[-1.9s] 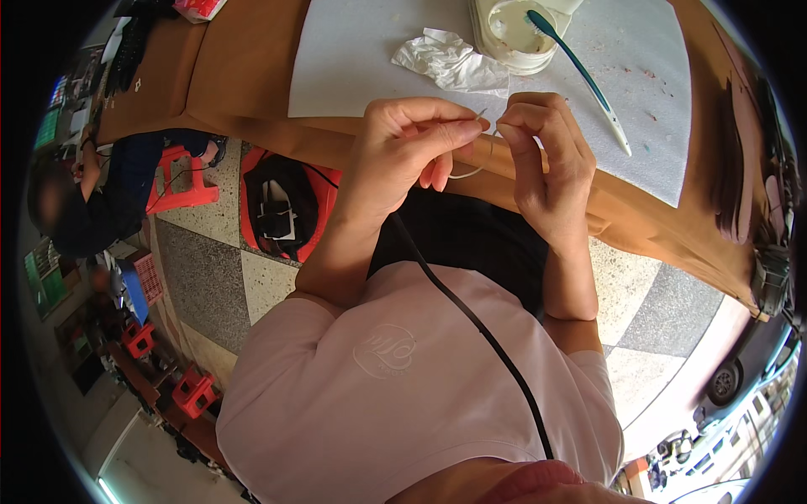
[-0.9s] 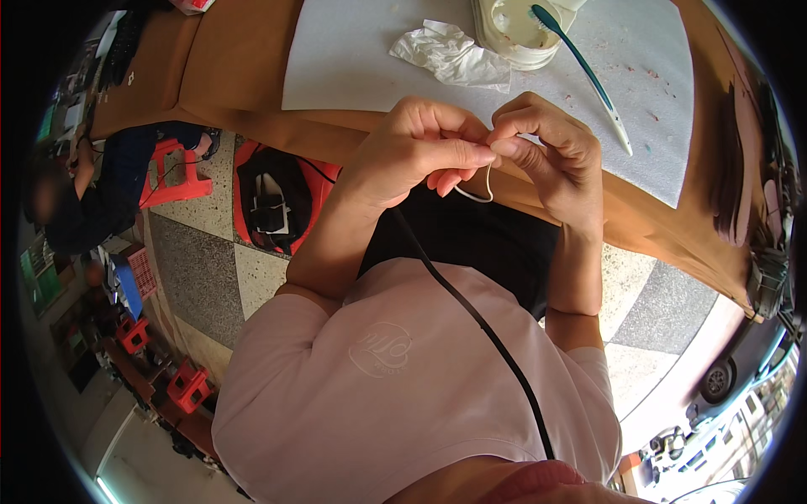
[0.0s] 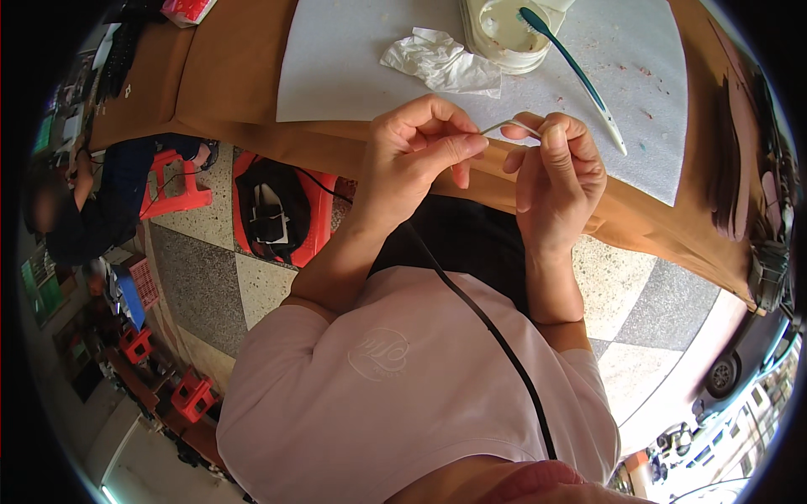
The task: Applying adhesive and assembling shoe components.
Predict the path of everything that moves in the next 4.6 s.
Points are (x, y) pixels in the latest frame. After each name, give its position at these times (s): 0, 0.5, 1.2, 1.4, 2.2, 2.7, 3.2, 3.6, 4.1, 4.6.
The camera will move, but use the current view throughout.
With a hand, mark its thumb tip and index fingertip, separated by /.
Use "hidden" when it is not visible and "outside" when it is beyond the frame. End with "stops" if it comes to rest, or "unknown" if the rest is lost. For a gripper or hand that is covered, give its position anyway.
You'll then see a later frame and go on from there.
thin rubber band: (507, 123) (484, 135) (481, 158) (465, 166) (476, 146) (476, 164) (474, 153) (480, 140) (490, 150) (479, 158)
left hand: (478, 135)/(483, 129) (469, 142)/(482, 143) (467, 147)/(476, 149) (455, 155)/(462, 161) (471, 150)/(470, 148) (463, 171)/(464, 167) (463, 159)/(468, 160) (472, 147)/(477, 144) (470, 153)/(474, 150) (459, 152)/(460, 154)
right hand: (547, 129)/(534, 128) (478, 146)/(494, 148) (493, 146)/(499, 145) (476, 168)/(485, 160) (486, 160)/(490, 147) (489, 167)/(485, 161) (486, 160)/(480, 154) (491, 149)/(490, 148) (510, 136)/(516, 140) (477, 159)/(490, 128)

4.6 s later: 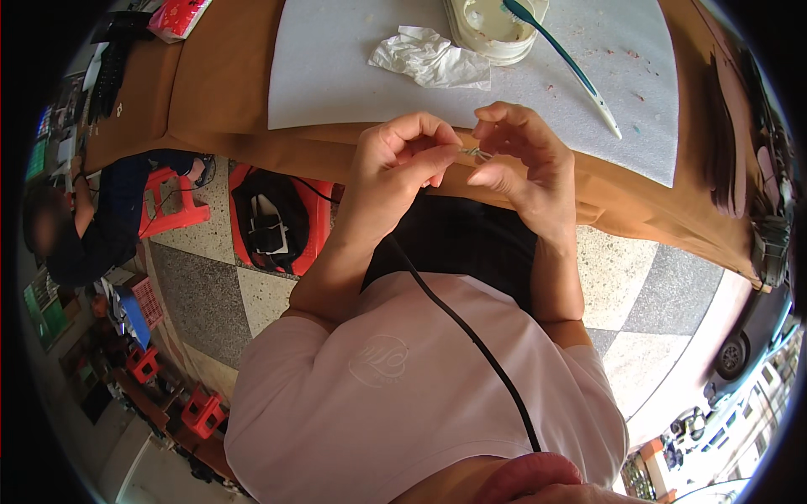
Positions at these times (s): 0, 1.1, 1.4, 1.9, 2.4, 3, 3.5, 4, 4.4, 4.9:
thin rubber band: (477, 154) (450, 172) (439, 181) (436, 235) (527, 141) (663, 56) hidden outside outside (702, 39)
left hand: (456, 149)/(457, 150) (445, 168)/(445, 168) (414, 176)/(410, 176) (435, 199)/(442, 197) (519, 97)/(541, 110) unknown
right hand: (474, 155)/(485, 123) (469, 187)/(473, 179) (474, 198)/(485, 194) (464, 217)/(469, 199) (536, 163)/(545, 148) (685, 145)/(663, 128) unknown

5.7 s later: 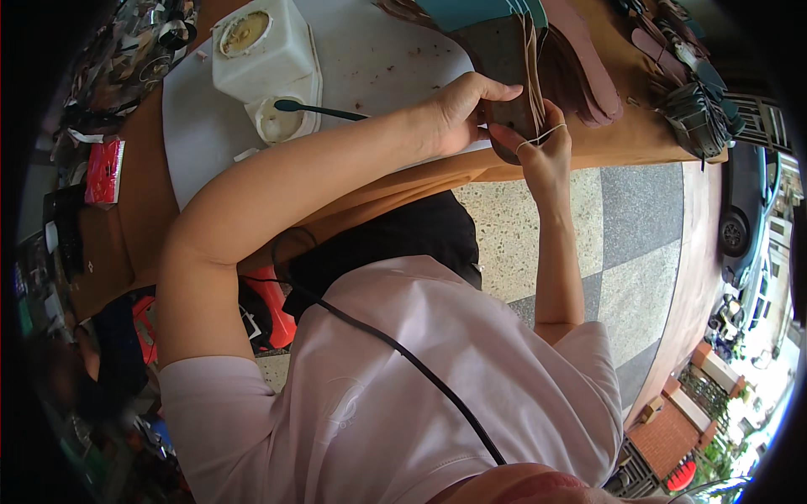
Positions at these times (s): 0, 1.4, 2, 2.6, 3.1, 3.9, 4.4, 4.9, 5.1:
thin rubber band: (540, 136) (503, 133) (510, 121) (486, 115) (479, 109) (469, 104) (461, 78) (471, 74) (482, 51)
stack of teal-tipped soles: (502, 50) (471, 70) (484, 71) (476, 66) (468, 70) (469, 69) (460, 66) (469, 60) (476, 55)
left hand: (523, 90)/(522, 94) (454, 140)/(457, 136) (467, 145)/(460, 131) (440, 99)/(447, 106) (449, 92)/(479, 94) (439, 84)/(474, 84) (432, 87)/(459, 84) (441, 70)/(473, 82) (477, 73)/(487, 92)
right hand: (497, 128)/(526, 102) (474, 143)/(515, 109) (487, 130)/(508, 115) (470, 133)/(501, 113) (445, 144)/(498, 107) (491, 147)/(503, 107) (504, 75)/(497, 89) (504, 82)/(501, 71) (520, 50)/(519, 51)

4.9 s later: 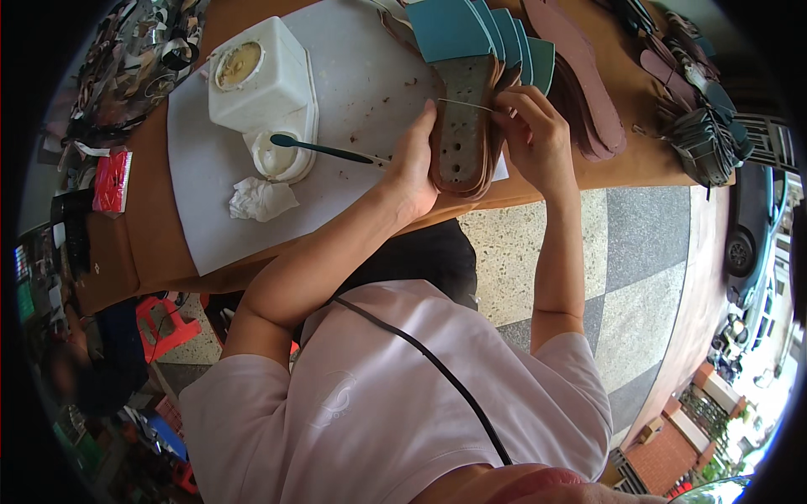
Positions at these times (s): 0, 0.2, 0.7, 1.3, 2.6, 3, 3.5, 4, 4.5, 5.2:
thin rubber band: (469, 105) (483, 79) (486, 90) (521, 121) hidden hidden hidden hidden hidden hidden
stack of teal-tipped soles: (469, 88) (475, 84) (488, 87) (534, 112) (640, 49) (634, 40) stops
pink insole: (583, 73) (583, 73) (583, 73) (583, 73) (583, 73) (583, 73) (583, 73) (572, 35) (570, 35) (562, 35)
left hand: (439, 101)/(472, 112) (474, 106)/(486, 122) (487, 133)/(481, 113) (518, 204)/(492, 109) (303, 238)/(305, 218) (268, 259)/(268, 241) (202, 260)/(194, 251) (212, 244)/(200, 233) (213, 237)/(199, 229) (214, 238)/(201, 231)
right hand: (503, 114)/(500, 102) (522, 78)/(521, 79) (517, 106)/(532, 112) (527, 143)/(498, 128) (625, 63)/(661, 51) (599, 46)/(620, 40) (564, 79)/(603, 69) (577, 47)/(610, 55) (577, 44)/(601, 51) (568, 46)/(585, 56)

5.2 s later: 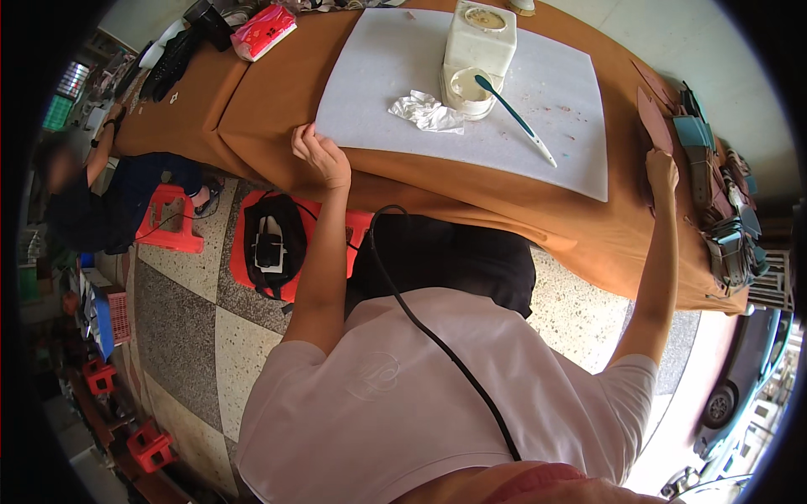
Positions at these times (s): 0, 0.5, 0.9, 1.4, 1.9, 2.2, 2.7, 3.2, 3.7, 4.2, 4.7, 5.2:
teal and white toothbrush: (518, 118) (518, 118) (518, 118) (518, 118) (518, 118) (518, 118) (518, 118) (518, 118) (517, 112) (512, 104) (514, 100) (507, 98)
pink insole: (657, 131) (658, 134) (663, 138) (659, 141) (662, 140) (712, 124) (502, 133) (325, 74) (328, 72) (346, 85) (351, 81) (387, 73)
left hand: (323, 135)/(315, 122) (316, 136)/(309, 124) (311, 141)/(305, 127) (302, 146)/(298, 132) (303, 144)/(299, 129) (309, 135)/(297, 122) (439, 205)/(445, 174) (349, 132)/(362, 133) (351, 134)/(359, 136) (347, 147)/(353, 156) (353, 144)/(353, 142) (378, 136)/(373, 132)
right hand: (652, 148)/(660, 161) (650, 151)/(654, 153) (657, 158)/(667, 149) (644, 156)/(663, 152) (656, 146)/(669, 141) (705, 138)/(706, 123) (506, 165)/(484, 139) (530, 156)/(538, 125) (547, 153)/(538, 129) (547, 135)/(535, 116) (551, 129)/(541, 117) (542, 122)/(535, 118)

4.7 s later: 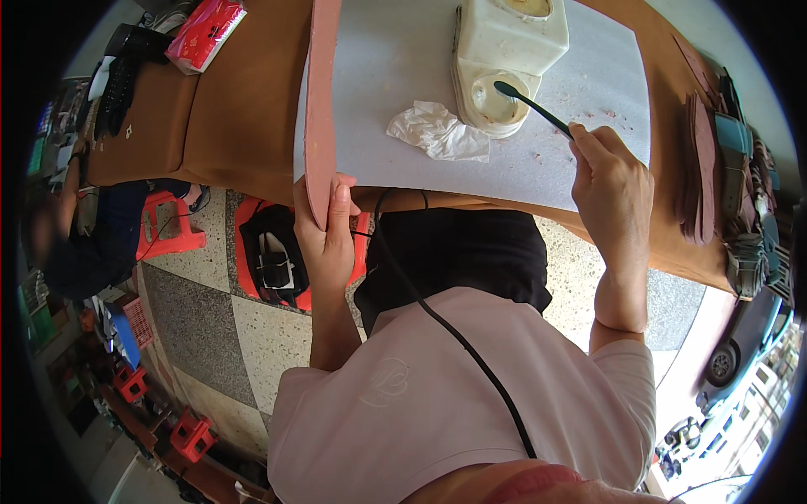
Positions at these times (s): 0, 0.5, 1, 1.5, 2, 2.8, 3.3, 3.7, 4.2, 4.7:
teal and white toothbrush: (546, 115) (536, 109) (542, 126) (539, 132) (546, 120) (510, 116) (500, 128) (558, 80) (571, 82) (523, 123)
pink insole: (320, 101) (366, 91) (365, 85) (417, 79) (442, 60) (459, 73) (453, 81) (447, 92) (447, 101) (420, 106)
left hand: (341, 185)/(340, 176) (370, 176)/(363, 167) (373, 167)/(362, 154) (413, 156)/(397, 135) (423, 136)/(409, 121) (402, 156)/(399, 150) (395, 168)/(391, 157) (382, 183)/(383, 160) (370, 191)/(370, 168) (351, 204)/(351, 182)
right hand: (588, 154)/(577, 135) (578, 141)/(568, 133) (574, 162)/(569, 144) (560, 168)/(558, 148) (564, 167)/(566, 145) (548, 157)/(554, 133) (545, 163)/(551, 138) (582, 136)/(590, 111) (593, 135)/(603, 111) (563, 157)/(575, 137)

